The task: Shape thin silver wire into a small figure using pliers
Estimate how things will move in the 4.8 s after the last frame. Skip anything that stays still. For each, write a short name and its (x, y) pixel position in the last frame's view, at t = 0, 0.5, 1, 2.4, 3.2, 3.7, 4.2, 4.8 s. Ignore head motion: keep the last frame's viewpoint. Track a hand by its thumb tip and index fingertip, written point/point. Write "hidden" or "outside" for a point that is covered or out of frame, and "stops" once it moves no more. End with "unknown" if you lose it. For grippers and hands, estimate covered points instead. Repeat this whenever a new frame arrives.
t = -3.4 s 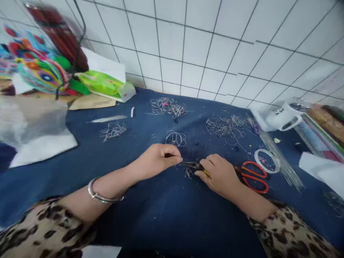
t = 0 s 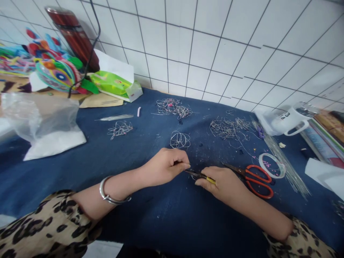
yellow-handled needle-nose pliers: (201, 176) (202, 176) (201, 169) (200, 169) (200, 170) (199, 173) (200, 173) (209, 162)
small bent silver wire piece: (188, 169) (188, 169) (186, 161) (188, 163) (188, 164) (188, 167) (190, 168) (185, 165)
left hand: (188, 164)/(188, 169) (189, 163)/(188, 168) (188, 155)/(186, 159) (191, 158)/(187, 162) (190, 159)/(187, 163) (189, 162)/(188, 166) (191, 163)/(190, 169) (185, 162)/(184, 167)
right hand: (197, 182)/(205, 182) (198, 181)/(205, 183) (201, 176)/(205, 165) (201, 177)/(205, 166) (201, 176)/(206, 175) (201, 177)/(206, 177) (202, 177)/(207, 178) (208, 167)/(207, 165)

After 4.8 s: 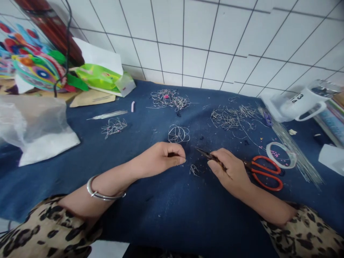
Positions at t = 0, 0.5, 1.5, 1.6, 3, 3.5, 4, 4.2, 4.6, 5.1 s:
yellow-handled needle-nose pliers: (211, 157) (210, 158) (211, 159) (211, 158) (211, 157) (206, 163) stops
small bent silver wire piece: hidden (195, 171) (199, 166) (199, 166) (188, 161) (185, 161) (186, 163) (186, 163) (187, 161) (184, 160)
left hand: (183, 159)/(182, 164) (178, 165)/(182, 169) (192, 167)/(195, 170) (192, 167)/(195, 170) (190, 158)/(191, 160) (183, 157)/(185, 160) (185, 159)/(186, 163) (186, 161)/(188, 164) (189, 162)/(190, 162) (186, 155)/(185, 158)
right hand: (210, 163)/(209, 160) (209, 164)/(208, 158) (210, 164)/(209, 160) (211, 164)/(209, 160) (211, 165)/(212, 155) (207, 171)/(208, 160) (206, 170)/(208, 159) (206, 170)/(208, 159) (208, 168)/(209, 158) (209, 169)/(211, 156)

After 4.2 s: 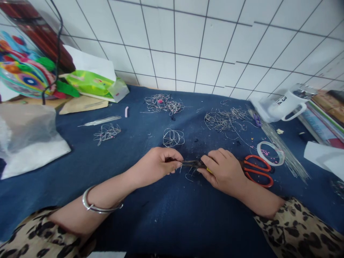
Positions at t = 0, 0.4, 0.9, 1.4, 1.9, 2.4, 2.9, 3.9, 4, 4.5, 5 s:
left hand: (181, 163)/(183, 166) (183, 164)/(185, 164) (181, 157)/(180, 160) (182, 158)/(181, 159) (182, 160)/(181, 163) (182, 159)/(182, 162) (181, 164)/(185, 168) (179, 157)/(179, 159) (180, 157)/(179, 160) (182, 160)/(180, 162) (183, 162)/(180, 165)
right hand: (201, 171)/(202, 160) (202, 169)/(204, 159) (203, 169)/(204, 157) (202, 173)/(204, 159) (202, 174)/(205, 161) (201, 174)/(206, 163) (198, 175)/(206, 170) (200, 174)/(203, 162) (200, 175)/(202, 162) (197, 177)/(200, 162) (197, 177)/(201, 163)

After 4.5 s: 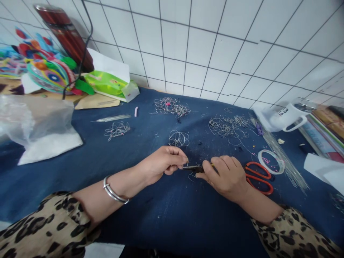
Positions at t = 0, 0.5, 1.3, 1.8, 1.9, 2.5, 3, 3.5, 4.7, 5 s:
yellow-handled needle-nose pliers: (199, 168) (199, 168) (196, 171) (198, 173) (198, 174) (203, 177) (200, 171) (200, 172) (201, 169) (200, 168)
small bent silver wire piece: (186, 165) (186, 166) (185, 167) (186, 167) (187, 168) (191, 175) (187, 161) (187, 162) (189, 165) (185, 161)
left hand: (188, 160)/(186, 162) (188, 162)/(186, 164) (185, 162)/(186, 165) (184, 161)/(188, 166) (185, 163)/(188, 167) (186, 172)/(191, 175) (186, 158)/(187, 162) (188, 157)/(187, 160) (189, 160)/(188, 165) (185, 157)/(185, 162)
right hand: (201, 177)/(204, 163) (200, 178)/(204, 164) (198, 180)/(203, 168) (195, 179)/(204, 176) (196, 180)/(204, 178) (199, 182)/(202, 181) (201, 177)/(203, 171) (200, 178)/(202, 172) (201, 176)/(203, 170) (201, 175)/(202, 169)

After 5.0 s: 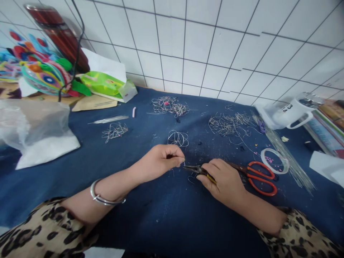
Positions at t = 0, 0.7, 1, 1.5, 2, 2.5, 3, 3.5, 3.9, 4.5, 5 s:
yellow-handled needle-nose pliers: (200, 170) (205, 163) (206, 164) (206, 165) (204, 167) (204, 171) (205, 164) (204, 168) (203, 172) stops
small bent silver wire piece: hidden (191, 180) (194, 180) (192, 175) (183, 165) (186, 168) (187, 161) (186, 166) (185, 169) (185, 173) (185, 173)
left hand: (183, 159)/(183, 164) (186, 171)/(186, 171) (193, 180)/(193, 178) (190, 173)/(187, 177) (186, 158)/(185, 164) (188, 165)/(188, 166) (187, 157)/(184, 163) (188, 160)/(184, 166) (187, 165)/(183, 168) (187, 170)/(182, 171) (187, 169)/(182, 172)
right hand: (200, 177)/(202, 170) (205, 169)/(205, 163) (205, 169)/(205, 164) (206, 170)/(205, 165) (206, 174)/(207, 165) (204, 178)/(207, 167) (206, 174)/(211, 161) (205, 177)/(209, 163) (205, 179)/(207, 166) (204, 182)/(208, 168) (204, 182)/(208, 168)

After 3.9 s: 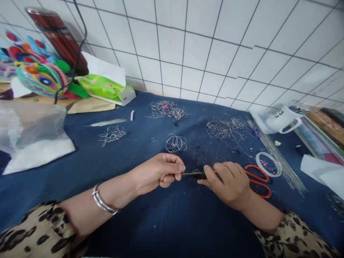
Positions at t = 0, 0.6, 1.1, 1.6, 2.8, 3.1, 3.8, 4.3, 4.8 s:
right hand: (203, 183)/(205, 169) (202, 185)/(205, 171) (201, 185)/(205, 171) (203, 183)/(207, 171) (199, 182)/(206, 179) (199, 180)/(206, 176) (197, 182)/(202, 177) (197, 183)/(201, 177) (201, 182)/(203, 171)

